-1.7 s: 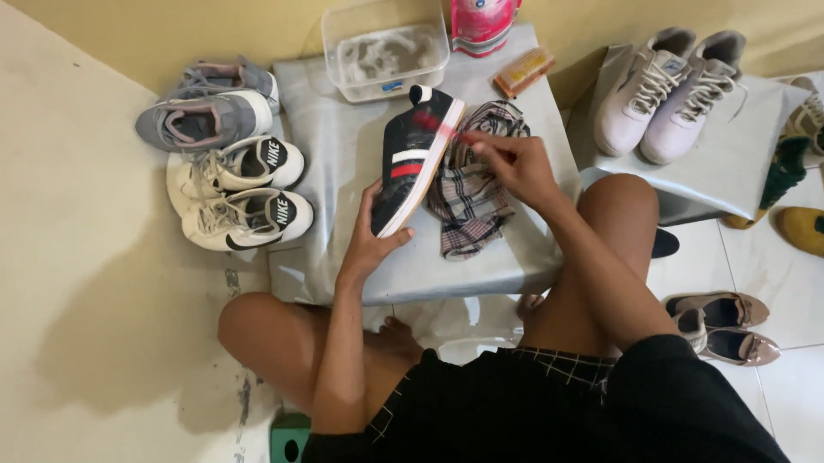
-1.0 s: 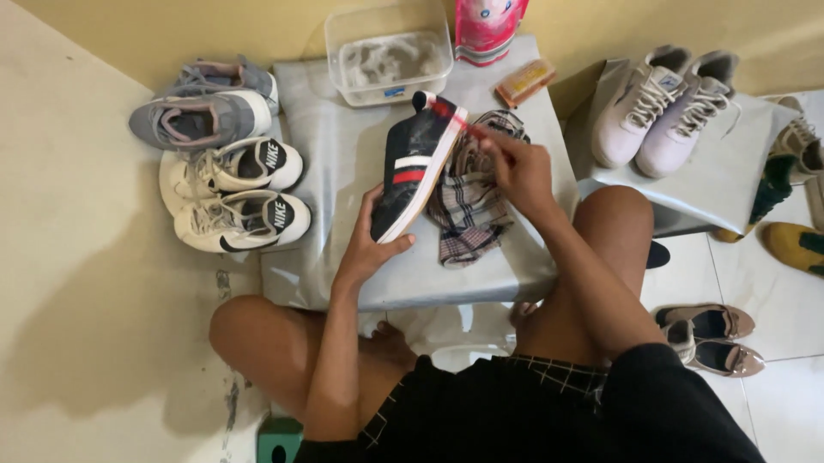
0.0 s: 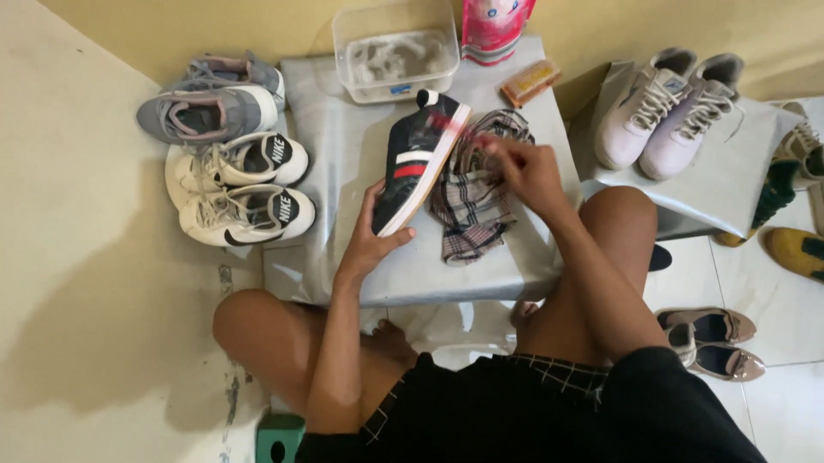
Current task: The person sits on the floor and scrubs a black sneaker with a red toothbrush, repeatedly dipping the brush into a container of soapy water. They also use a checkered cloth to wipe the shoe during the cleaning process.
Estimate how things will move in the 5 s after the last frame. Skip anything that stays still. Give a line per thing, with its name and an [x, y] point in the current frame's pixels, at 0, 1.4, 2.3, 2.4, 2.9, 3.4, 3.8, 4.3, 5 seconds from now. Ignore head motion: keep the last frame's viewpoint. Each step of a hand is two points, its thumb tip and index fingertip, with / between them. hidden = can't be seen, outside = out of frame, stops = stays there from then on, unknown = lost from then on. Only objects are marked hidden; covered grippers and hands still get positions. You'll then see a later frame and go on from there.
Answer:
red toothbrush: [474, 136] [476, 144] [455, 169] [466, 142] [453, 152] [447, 153] [449, 148] [445, 156] [460, 138]
right hand: [482, 151]/[477, 140] [485, 160]/[482, 154] [472, 170]/[465, 159] [474, 162]/[467, 148] [468, 163]/[460, 149] [464, 161]/[460, 151] [473, 156]/[462, 145] [476, 156]/[469, 147] [479, 147]/[467, 140]

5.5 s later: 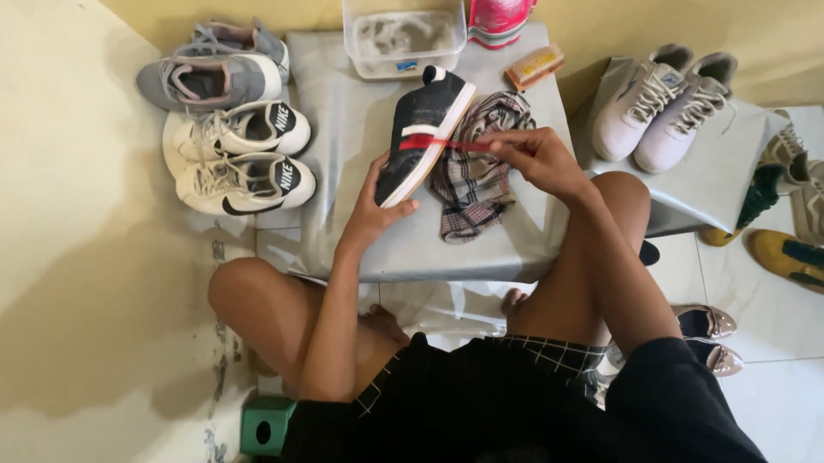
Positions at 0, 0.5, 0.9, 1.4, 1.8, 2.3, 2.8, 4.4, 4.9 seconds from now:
red toothbrush: [461, 145] [473, 133] [466, 148] [460, 165] [472, 147] [473, 152] [468, 164] [460, 111] [440, 71]
right hand: [495, 144]/[484, 137] [499, 145]/[490, 141] [491, 154]/[491, 162] [488, 164]/[492, 181] [494, 152]/[495, 168] [500, 153]/[503, 165] [487, 171]/[497, 183] [481, 111]/[490, 107] unknown

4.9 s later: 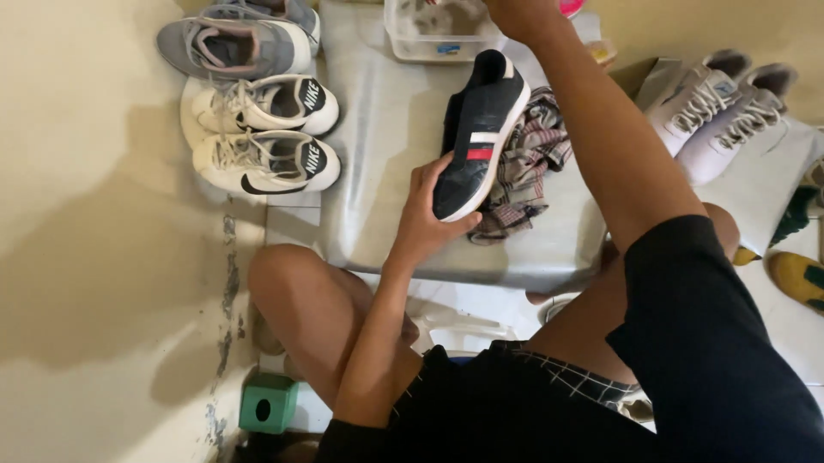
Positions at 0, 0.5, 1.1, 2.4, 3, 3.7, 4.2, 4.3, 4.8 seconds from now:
black sneaker with red and white stripes: [483, 134] [478, 135] [475, 134] [474, 128] [468, 128] [467, 124] [467, 125] [468, 125] [471, 132]
red toothbrush: [493, 54] [475, 11] [536, 49] [513, 126] [515, 122] [542, 105] [546, 97] [537, 103] [542, 96]
left hand: [477, 217]/[450, 154] [473, 221]/[447, 156] [469, 216]/[442, 156] [473, 206]/[438, 145] [469, 200]/[437, 143] [469, 194]/[437, 140] [469, 196]/[437, 141] [469, 197]/[437, 142] [459, 205]/[434, 148]

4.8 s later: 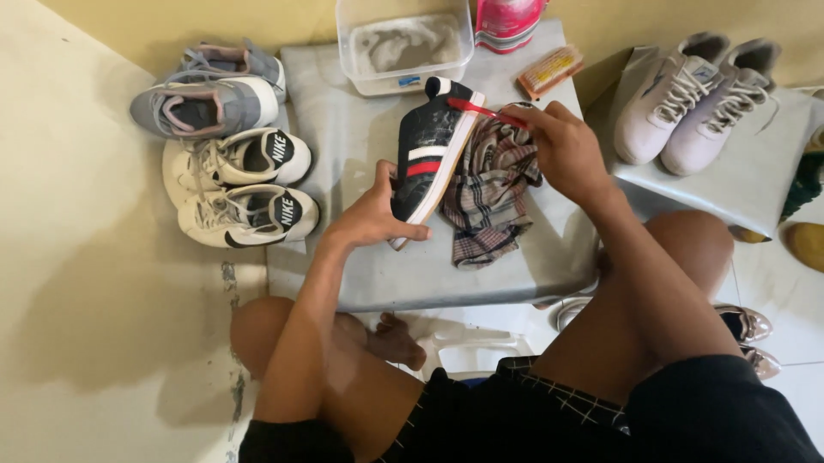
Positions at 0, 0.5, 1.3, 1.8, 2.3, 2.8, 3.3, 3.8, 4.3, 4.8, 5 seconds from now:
red toothbrush: [497, 116] [470, 136] [458, 135] [460, 128] [459, 131] [466, 130] [489, 114] [486, 128] [488, 141] [499, 123] [488, 128]
left hand: [429, 234]/[400, 179] [429, 228]/[398, 180] [441, 214]/[401, 153] [444, 213]/[402, 149] [438, 210]/[400, 149] [434, 207]/[398, 149] [431, 206]/[397, 148] stops
right hand: [532, 121]/[507, 110] [495, 145]/[480, 129] [483, 144]/[466, 131] [482, 142]/[468, 130] [482, 144]/[471, 131] [489, 145]/[476, 131] [508, 134]/[499, 122] [506, 141]/[495, 125] [511, 146]/[503, 132] [517, 138]/[507, 121] [509, 143]/[497, 127]

